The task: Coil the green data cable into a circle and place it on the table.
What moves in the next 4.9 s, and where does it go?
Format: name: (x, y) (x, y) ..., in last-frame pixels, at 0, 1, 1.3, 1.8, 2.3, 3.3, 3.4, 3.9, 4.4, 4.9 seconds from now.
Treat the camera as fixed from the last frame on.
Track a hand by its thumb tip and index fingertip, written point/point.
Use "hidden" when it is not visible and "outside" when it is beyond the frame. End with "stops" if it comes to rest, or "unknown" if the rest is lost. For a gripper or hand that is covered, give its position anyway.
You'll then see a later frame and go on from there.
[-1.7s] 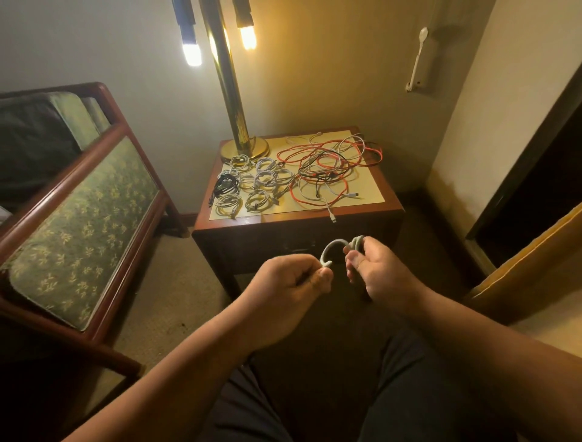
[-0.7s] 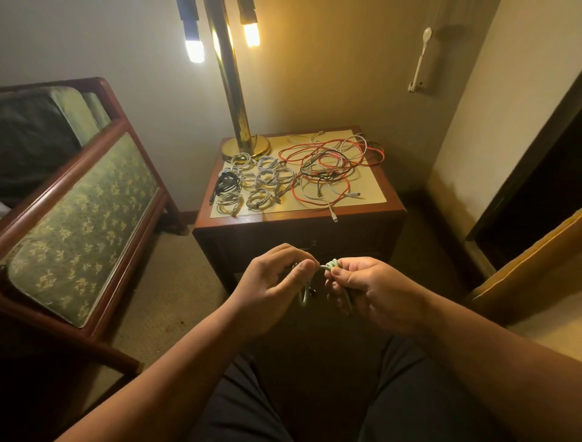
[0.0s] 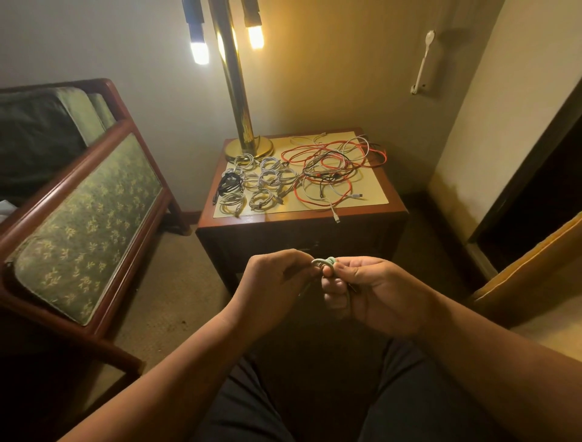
green data cable: (327, 268) (337, 283) (337, 280) (324, 289) (329, 285) (329, 286) (330, 282) (330, 287) (334, 282) (324, 272)
left hand: (314, 272)/(318, 262) (313, 265)/(321, 265) (314, 257)/(325, 263) (307, 256)/(310, 255) (328, 278)/(327, 269) (326, 291)/(325, 256) (327, 286)/(318, 254) (306, 273)/(315, 263) (302, 271)/(310, 267) (302, 256)/(311, 270)
right hand: (331, 269)/(321, 278) (332, 271)/(325, 295) (333, 272)/(327, 286) (328, 265)/(327, 289) (335, 255)/(328, 285) (337, 278)/(330, 282) (338, 277)/(330, 280) (340, 285)/(338, 288) (343, 289)/(344, 289) (333, 274)/(326, 274)

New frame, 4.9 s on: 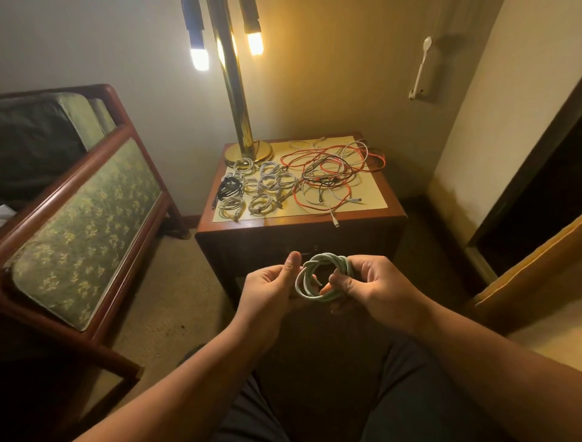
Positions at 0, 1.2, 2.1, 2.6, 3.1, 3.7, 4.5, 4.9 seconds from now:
green data cable: (323, 277) (337, 284) (325, 288) (331, 289) (344, 287) (345, 275) (338, 269) (318, 280)
left hand: (301, 261)/(310, 276) (329, 288)/(323, 274) (317, 289)/(317, 276) (327, 296)/(326, 288) (320, 288)/(327, 284) (312, 276)/(315, 265) (298, 268)/(298, 263) (303, 275)/(308, 271)
right hand: (332, 279)/(325, 279) (342, 281)/(343, 280) (336, 302)/(333, 299) (342, 299)/(341, 299) (343, 297)/(335, 295) (362, 297)/(316, 258) (352, 282)/(336, 271) (335, 282)/(320, 276)

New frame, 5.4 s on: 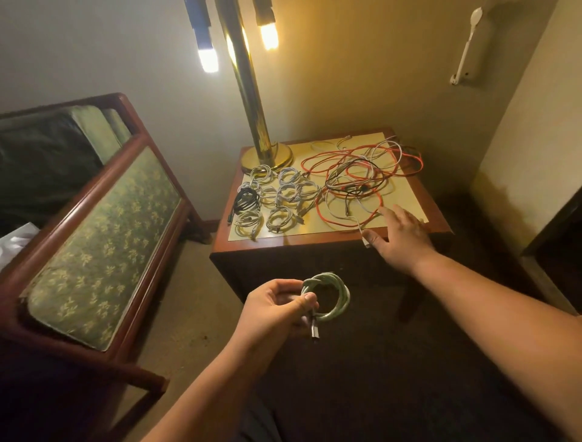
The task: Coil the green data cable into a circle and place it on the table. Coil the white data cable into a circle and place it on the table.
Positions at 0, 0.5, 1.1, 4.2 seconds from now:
green data cable: (326, 297) (311, 237) (305, 222) (305, 222)
left hand: (313, 298)/(306, 286) (301, 225)/(301, 224) (311, 182)/(311, 184) (303, 92)/(287, 92)
right hand: (365, 231)/(381, 209) (360, 206)/(374, 189) (362, 204)/(377, 186) (347, 155)/(346, 161)

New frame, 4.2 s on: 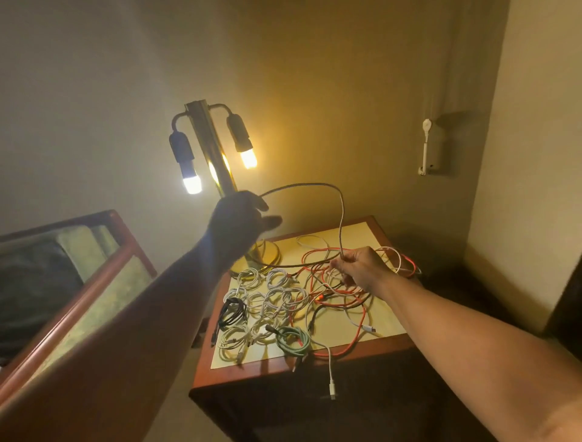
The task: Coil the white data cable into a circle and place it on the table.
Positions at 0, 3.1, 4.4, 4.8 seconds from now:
white data cable: (338, 214) outside outside outside
left hand: (278, 218)/(264, 217) outside outside outside
right hand: (332, 263)/(332, 269) (389, 324)/(378, 334) outside outside

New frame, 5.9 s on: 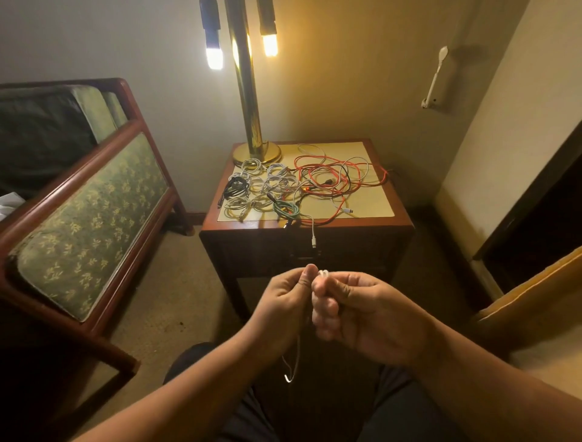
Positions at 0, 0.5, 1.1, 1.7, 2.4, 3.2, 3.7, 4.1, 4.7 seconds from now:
white data cable: (318, 284) (367, 274) (344, 297) (343, 297) (328, 299) (326, 298) (370, 283) (340, 302) (331, 286)
left hand: (316, 270)/(330, 290) (354, 283)/(360, 315) (334, 274)/(346, 296) (330, 264)/(337, 288) (322, 281)/(330, 300) (305, 258)/(308, 278) (358, 318)/(355, 342) (326, 268)/(332, 296) (321, 281)/(337, 297)
right hand: (321, 280)/(311, 292) (364, 249)/(348, 261) (349, 243)/(343, 255) (337, 266)/(323, 299) (320, 278)/(305, 288) (329, 268)/(319, 304) (372, 242)/(365, 259) (332, 268)/(316, 307) (338, 251)/(335, 265)

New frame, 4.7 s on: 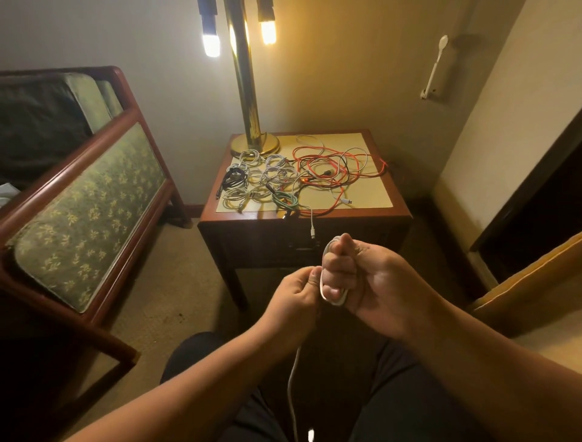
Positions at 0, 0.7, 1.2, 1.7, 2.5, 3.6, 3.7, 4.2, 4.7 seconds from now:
white data cable: (331, 273) (345, 285) (340, 296) (328, 283) (332, 265) (309, 277) (314, 273) (320, 272) (317, 263)
left hand: (321, 269)/(337, 284) (328, 264)/(332, 281) (321, 259)/(321, 264) (315, 248)/(311, 248) (312, 249)/(327, 250) (318, 284)/(326, 259) (309, 285)/(313, 254) (291, 265)/(296, 257) (292, 256)/(300, 266)
right hand: (338, 238)/(335, 252) (331, 263)/(322, 286) (332, 267)/(326, 282) (330, 257)/(326, 279) (341, 240)/(318, 252) (318, 274)/(319, 278) (323, 267)/(319, 276) (331, 272)/(327, 282) (325, 267)/(315, 275)

